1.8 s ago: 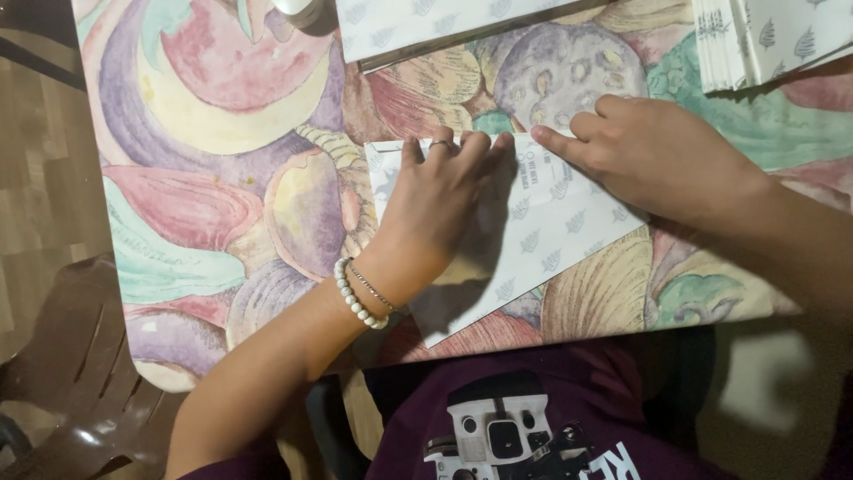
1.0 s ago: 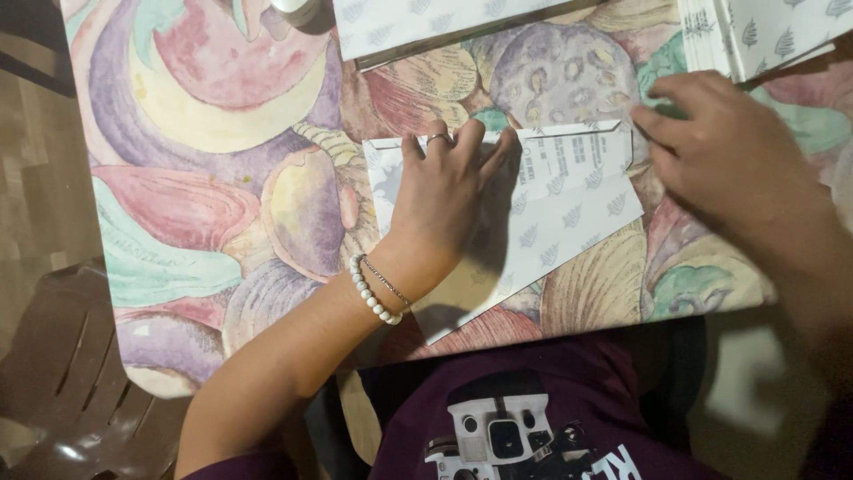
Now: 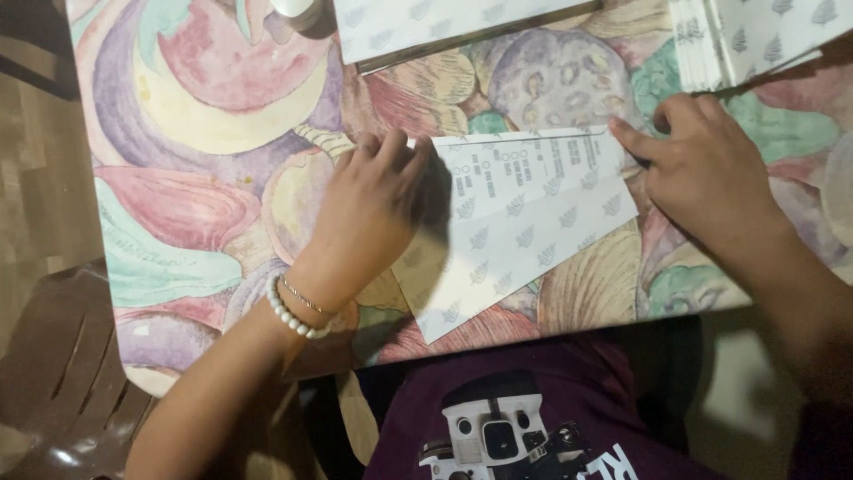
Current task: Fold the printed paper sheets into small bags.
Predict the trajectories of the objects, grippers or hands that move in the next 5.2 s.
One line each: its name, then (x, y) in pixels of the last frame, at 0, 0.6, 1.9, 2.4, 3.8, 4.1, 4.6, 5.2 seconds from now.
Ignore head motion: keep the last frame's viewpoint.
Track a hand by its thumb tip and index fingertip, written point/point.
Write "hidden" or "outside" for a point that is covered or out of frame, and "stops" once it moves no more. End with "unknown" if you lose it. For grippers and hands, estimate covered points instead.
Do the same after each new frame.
leaf-printed paper sheet: (500, 220) (515, 216) (570, 95) (502, 163) (542, 178) (541, 178) (540, 172) (533, 174)
left hand: (414, 184)/(424, 143) (516, 126)/(527, 118) (269, 257)/(210, 160) (373, 152)/(387, 136) (411, 230)/(410, 231) (415, 234)/(411, 235) (418, 239)/(421, 231) (407, 246)/(413, 242)
right hand: (643, 165)/(616, 131) (708, 130)/(707, 66) (660, 56)/(613, 17) (504, 109)/(451, 96) (486, 258)/(478, 236) (494, 230)/(481, 218) (494, 232)/(488, 217) (479, 241)/(460, 208)

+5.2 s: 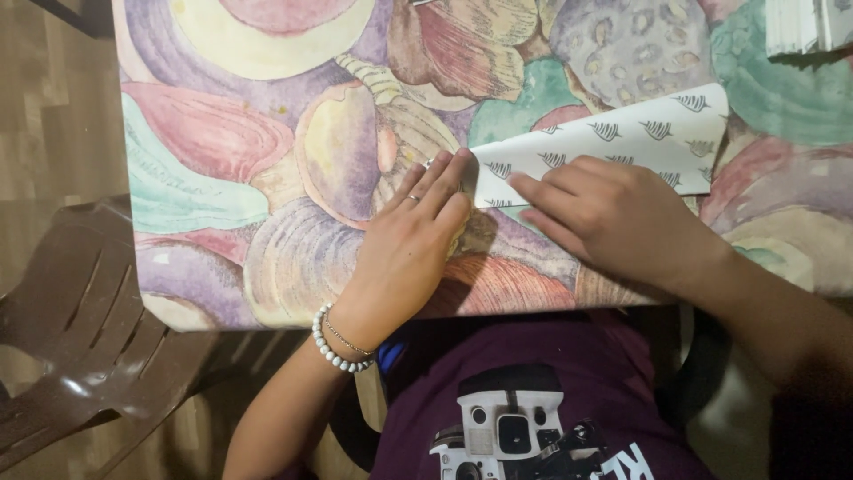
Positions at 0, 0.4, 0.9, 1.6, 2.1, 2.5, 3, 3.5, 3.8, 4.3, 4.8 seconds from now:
leaf-printed paper sheet: (600, 151) (599, 150) (577, 153) (582, 156) (581, 156) (581, 156) (585, 160) (577, 154) (572, 160) (575, 152) (570, 158)
left hand: (452, 217)/(459, 213) (446, 225)/(454, 224) (449, 233)/(500, 190) (454, 214)/(488, 202) (441, 219)/(466, 216) (432, 231)/(498, 187) (443, 231)/(505, 183) (477, 273)/(503, 182) (442, 228)/(498, 191) (476, 226)/(507, 206) (451, 220)/(503, 199)
right hand: (528, 218)/(511, 182) (495, 204)/(492, 145) (611, 152)/(634, 113) (649, 200)/(638, 189) (646, 199)/(639, 192) (661, 201)/(639, 193) (676, 205)/(643, 199) (510, 203)/(500, 146) (620, 113)/(637, 148) (600, 202)/(583, 190) (636, 216)/(616, 198)

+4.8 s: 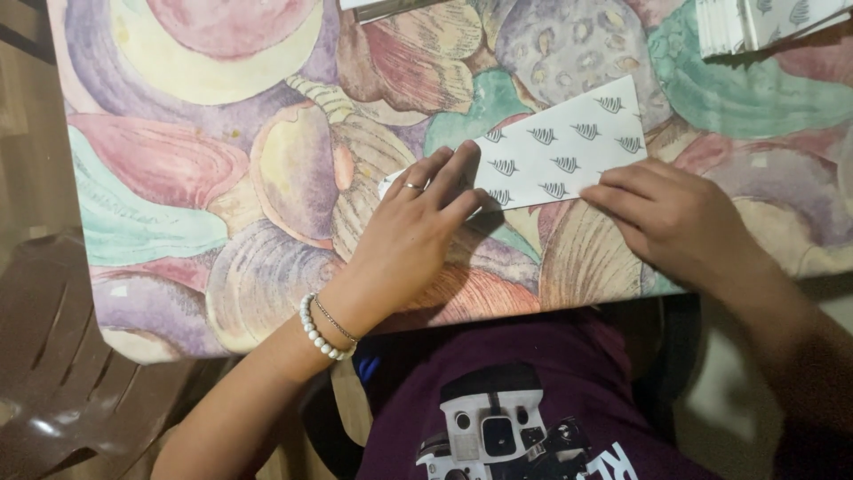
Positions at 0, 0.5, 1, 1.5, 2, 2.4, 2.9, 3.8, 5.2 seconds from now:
leaf-printed paper sheet: (540, 157) (538, 157) (543, 157) (542, 167) outside outside stops
leaf-printed paper sheet: hidden hidden outside outside outside outside outside outside (451, 46)
left hand: (428, 225)/(477, 201) (445, 240)/(474, 201) (459, 272)/(507, 200) (369, 215)/(374, 143) (372, 239)/(348, 159) outside outside outside (366, 77)/(350, 31)
right hand: (607, 210)/(586, 193) (594, 111)/(600, 123) (559, 118)/(558, 107) (587, 122)/(575, 129) outside (433, 4)/outside outside outside (432, 203)/(406, 155)

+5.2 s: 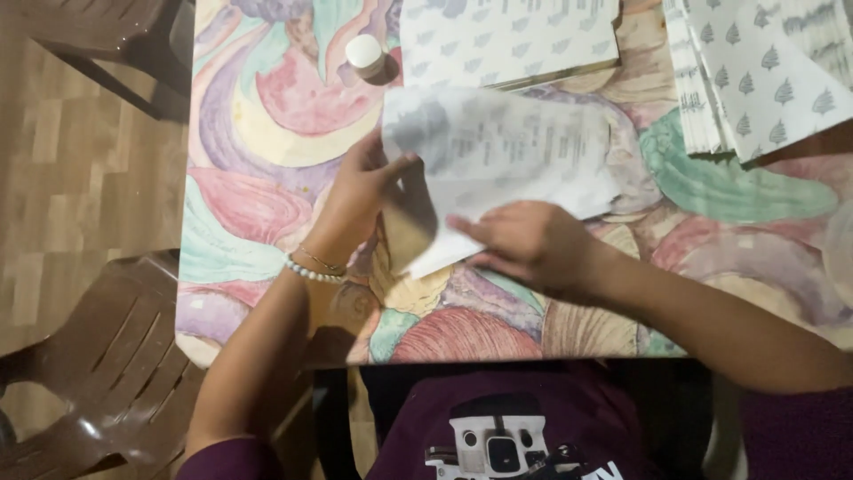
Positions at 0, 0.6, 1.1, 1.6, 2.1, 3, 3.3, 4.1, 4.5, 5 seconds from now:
leaf-printed paper sheet: (496, 163) (511, 112) (505, 105) (509, 117) (504, 110) (488, 103) stops
left hand: (425, 162)/(415, 128) (410, 132)/(397, 101) (390, 121)/(385, 130) (389, 128)/(387, 114) (375, 122)/(380, 120) (372, 122)/(376, 110) (376, 125)/(382, 115) (378, 129)/(386, 126) (373, 134)/(379, 120) (379, 129)/(378, 110)
right hand: (469, 264)/(451, 224) (577, 137)/(620, 58) (572, 136)/(588, 109) (568, 136)/(620, 64) (579, 128)/(612, 69) (564, 142)/(566, 134) (563, 145)/(569, 132) (568, 147)/(576, 114) (568, 140)/(590, 120) (567, 138)/(578, 116)

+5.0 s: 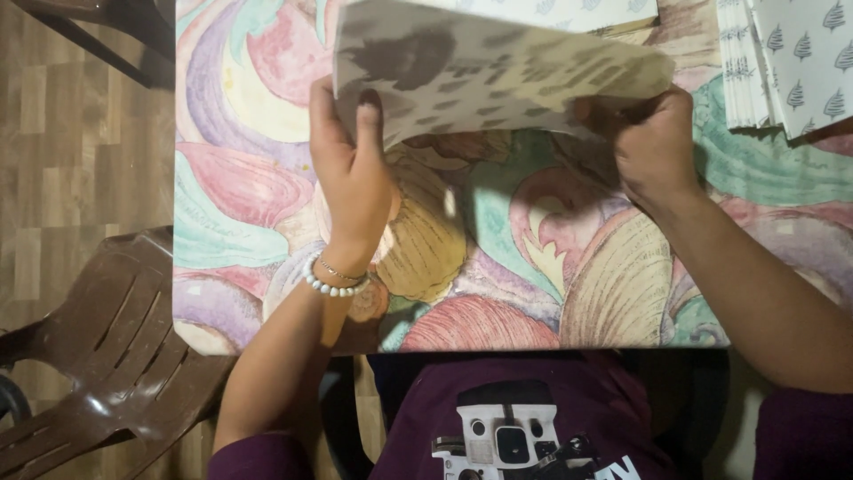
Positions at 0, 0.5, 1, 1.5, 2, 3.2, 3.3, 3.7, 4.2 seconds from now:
leaf-printed paper sheet: (493, 72) (492, 66) (484, 66) (490, 68) (488, 65) (474, 106) (495, 178) (489, 253) (491, 253)
left hand: (366, 99)/(365, 77) (363, 106)/(365, 80) (362, 98)/(364, 84) (365, 101)/(368, 79) (362, 101)/(362, 79) (362, 135)/(364, 168) (381, 189)/(392, 201) (405, 170)/(415, 143) (401, 172)/(418, 175)
right hand: (575, 109)/(588, 84) (603, 128)/(627, 86) (635, 49)/(657, 20) (628, 47)/(638, 42) (616, 113)/(661, 5) (549, 22)/(572, 41) (570, 63)/(579, 63) (501, 169)/(497, 160) (498, 168)/(493, 161)

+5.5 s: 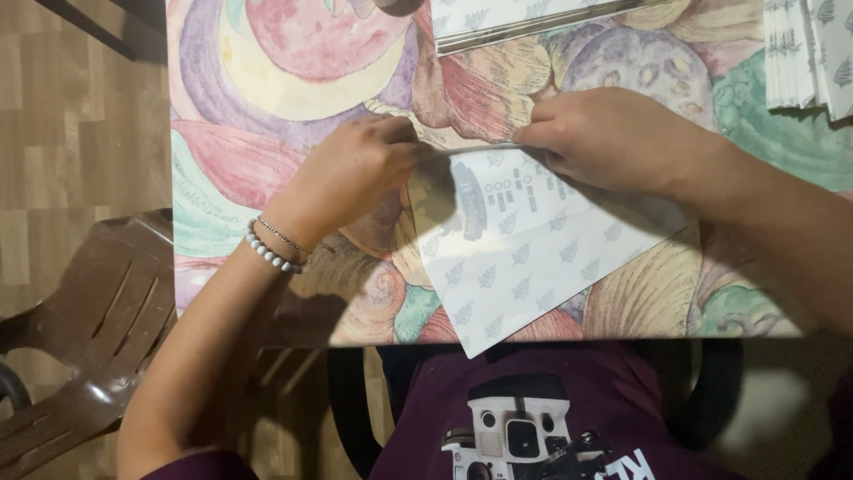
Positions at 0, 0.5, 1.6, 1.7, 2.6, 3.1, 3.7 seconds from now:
left hand: (424, 165)/(432, 162) (426, 162)/(441, 159) (427, 161)/(435, 164) (425, 161)/(438, 163) (425, 181)/(444, 175) (403, 195)/(407, 191) (435, 213)/(453, 180)
right hand: (543, 154)/(525, 151) (543, 154)/(524, 153) (538, 153)/(520, 156) (538, 152)/(522, 158) (566, 157)/(491, 151) (560, 162)/(492, 159) (565, 157)/(546, 169)

